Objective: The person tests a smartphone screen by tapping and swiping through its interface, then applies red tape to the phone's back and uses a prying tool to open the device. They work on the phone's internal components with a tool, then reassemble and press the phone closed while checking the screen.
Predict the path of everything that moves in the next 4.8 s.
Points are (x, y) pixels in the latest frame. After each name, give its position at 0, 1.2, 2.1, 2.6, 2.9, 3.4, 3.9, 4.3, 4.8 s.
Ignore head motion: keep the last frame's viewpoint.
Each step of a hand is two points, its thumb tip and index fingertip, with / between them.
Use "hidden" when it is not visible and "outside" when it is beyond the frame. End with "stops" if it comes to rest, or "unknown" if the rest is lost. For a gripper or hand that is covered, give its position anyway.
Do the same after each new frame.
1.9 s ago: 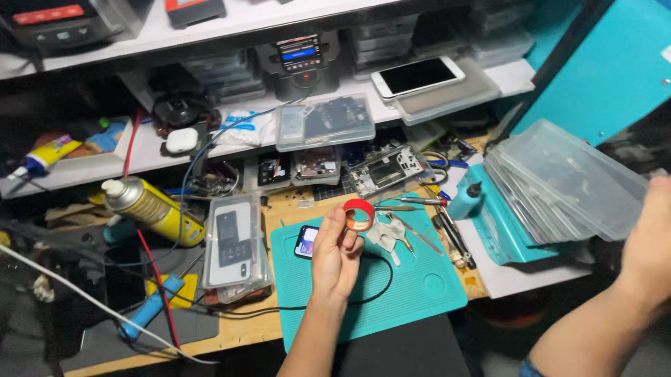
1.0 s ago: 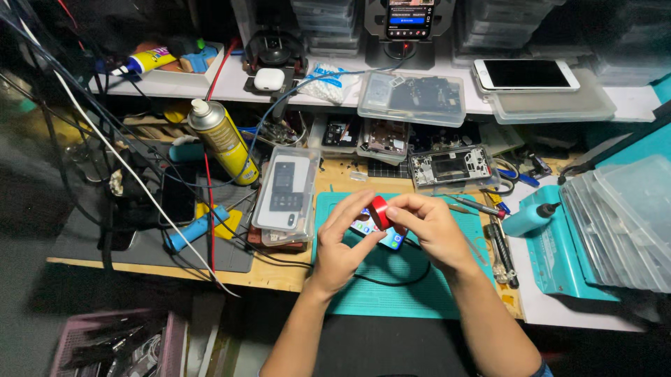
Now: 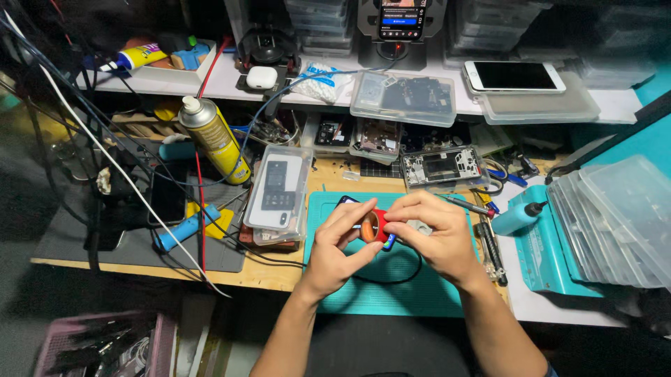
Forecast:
left hand: (379, 247)/(375, 201) (381, 242)/(382, 211) (384, 237)/(388, 215) (387, 237)/(384, 214) (387, 238)/(384, 214) (382, 237)/(383, 214) (387, 247)/(388, 221) stops
right hand: (391, 227)/(390, 217) (405, 227)/(399, 217) (402, 231)/(399, 225) (401, 234)/(398, 223) (402, 235)/(403, 226) (401, 236)/(399, 227) (403, 239)/(405, 233) (399, 241)/(397, 226) (394, 237)/(396, 230)

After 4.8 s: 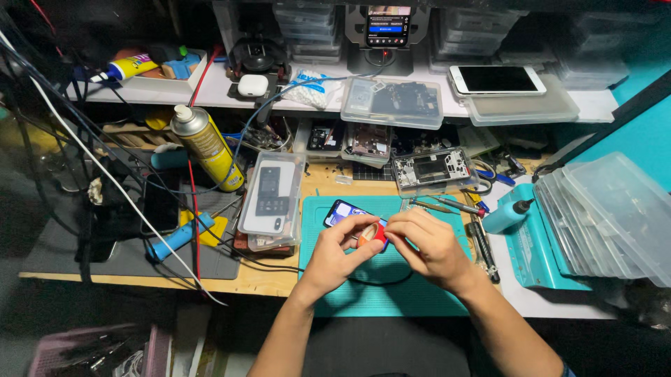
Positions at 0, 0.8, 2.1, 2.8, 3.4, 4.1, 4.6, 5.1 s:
red tape roll: (372, 235) (379, 241) (368, 235) (362, 251) (353, 237) (362, 238) (356, 239) (352, 247)
left hand: (380, 245)/(379, 224) (381, 256)/(380, 224) (362, 227)/(362, 222) (335, 214)/(338, 218) (347, 215)/(346, 216) (361, 220)/(358, 220) (355, 224)/(353, 225) (351, 230)/(348, 230)
right hand: (389, 236)/(391, 230) (393, 231)/(392, 228) (373, 251)/(375, 241) (366, 267)/(366, 260) (433, 209)/(433, 199) (464, 183)/(469, 170) (469, 175)/(476, 167) (482, 176)/(481, 172)

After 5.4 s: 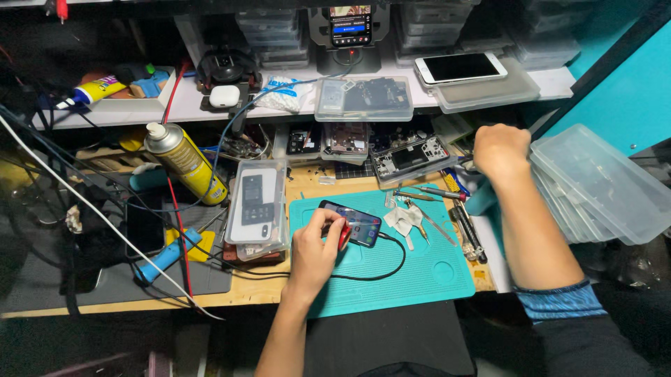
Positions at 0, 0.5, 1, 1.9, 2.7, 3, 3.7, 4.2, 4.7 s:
red tape roll: (344, 235) (336, 211) (340, 184) (351, 190) (350, 191) (345, 182) (337, 168) (338, 168) (360, 173)
small piece of red tape: hidden hidden hidden hidden hidden hidden (350, 177) (360, 185) (365, 193)
black-handled scissors: (468, 164) (472, 173) (399, 190) (389, 182) (386, 182) (386, 179) (436, 175) (449, 171) (443, 176)
left hand: (341, 220)/(339, 221) (331, 190)/(328, 191) (338, 165)/(334, 167) (348, 169)/(347, 169) (348, 169)/(345, 168) (340, 165)/(337, 166) (347, 173)/(343, 173) (360, 180)/(356, 182) (363, 185)/(366, 178)
right hand: (488, 147)/(486, 146) (500, 158)/(496, 156) (409, 214)/(420, 189) (400, 201)/(407, 173) (397, 199)/(405, 179) (399, 201)/(409, 176) (433, 190)/(449, 194) (440, 185)/(454, 190) (436, 188)/(457, 183)

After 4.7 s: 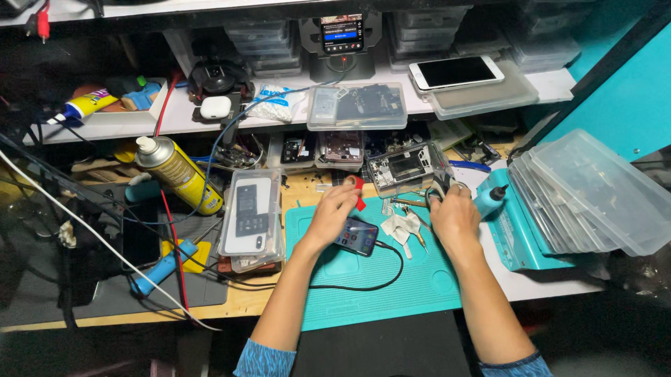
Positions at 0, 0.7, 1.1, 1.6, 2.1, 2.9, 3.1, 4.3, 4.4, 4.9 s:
red tape roll: (353, 183) (389, 200) (328, 183) stops
small piece of red tape: (360, 204) (379, 224) (363, 215) (344, 204) (327, 206) (348, 202) (343, 202) hidden hidden hidden
black-handled scissors: (438, 185) (447, 189) (433, 184) (463, 174) stops
metal tweezers: (438, 239) (438, 239) (438, 239) (438, 239) hidden hidden hidden (392, 215) (392, 215) (392, 208)
left hand: (357, 196)/(360, 189) (374, 219)/(384, 212) (348, 203)/(339, 187) (338, 204)/(334, 192) (319, 206)/(318, 195) (341, 201)/(334, 187) (340, 203)/(322, 184) (344, 210)/(311, 180) (343, 212)/(311, 180) (346, 216)/(313, 180)
right hand: (432, 196)/(453, 191) (401, 184)/(399, 174) (431, 202)/(447, 177) (450, 174)/(468, 168) (415, 217)/(419, 213) (394, 228)/(403, 213) (397, 212)/(399, 205) (374, 220)/(365, 209) (374, 220)/(365, 207) (374, 214)/(367, 208)

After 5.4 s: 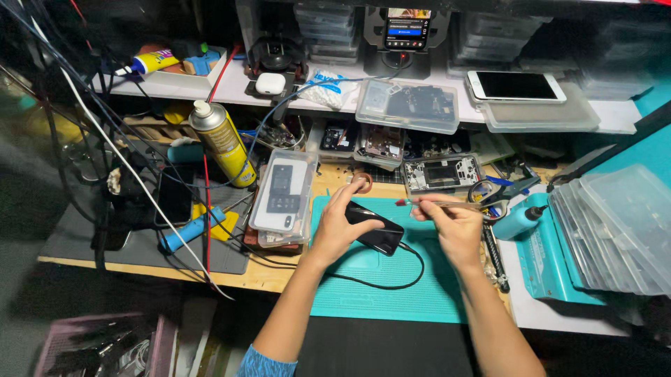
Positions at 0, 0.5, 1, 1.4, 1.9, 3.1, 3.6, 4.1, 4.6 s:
small piece of red tape: (402, 202) (421, 206) (423, 203) (398, 207) (387, 212) (394, 213) (395, 210) (393, 215) (388, 216)
metal tweezers: (446, 204) (463, 208) (467, 205) (435, 207) (425, 213) (432, 218) (431, 218) (427, 221) (421, 223)
left hand: (379, 224)/(361, 179) (364, 244)/(386, 214) (377, 249)/(365, 213) (384, 239)/(362, 211) (385, 235)/(362, 201) (383, 236)/(357, 205) (381, 223)/(360, 217) (364, 204)/(353, 216) (367, 205)/(355, 208)
right hand: (426, 203)/(421, 197) (447, 205)/(443, 200) (456, 203)/(450, 198) (429, 206)/(421, 203) (419, 210)/(412, 207) (424, 213)/(415, 211) (424, 213)/(416, 209) (422, 216)/(415, 211) (413, 216)/(408, 213)

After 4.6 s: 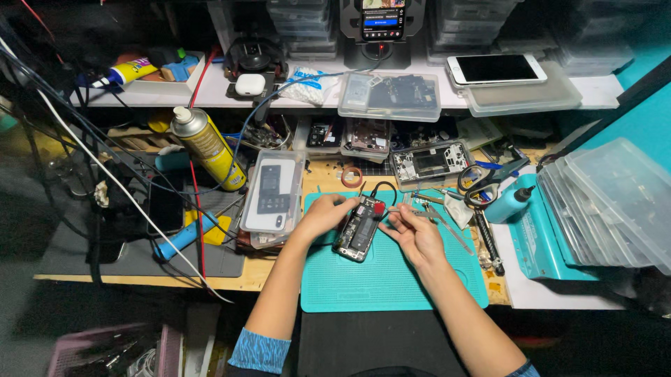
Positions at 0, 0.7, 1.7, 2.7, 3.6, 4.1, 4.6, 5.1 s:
small piece of red tape: (380, 208) (378, 209) (377, 209) (376, 213) (372, 214) (377, 212) (367, 216) (389, 204)
metal tweezers: (413, 213) (412, 214) (421, 221) (420, 221) (414, 227) (421, 222) (410, 226) (432, 219)
left hand: (357, 199)/(347, 202) (362, 201)/(359, 212) (341, 197)/(359, 204) (348, 197)/(364, 204) (348, 197)/(366, 204) (347, 198)/(365, 204) (345, 199)/(363, 208) (353, 203)/(367, 206)
right hand: (404, 206)/(399, 203) (405, 209)/(399, 208) (402, 227)/(398, 214) (399, 227)/(406, 222) (393, 230)/(399, 225) (399, 226)/(406, 220) (388, 231)/(393, 223) (409, 221)/(417, 216)

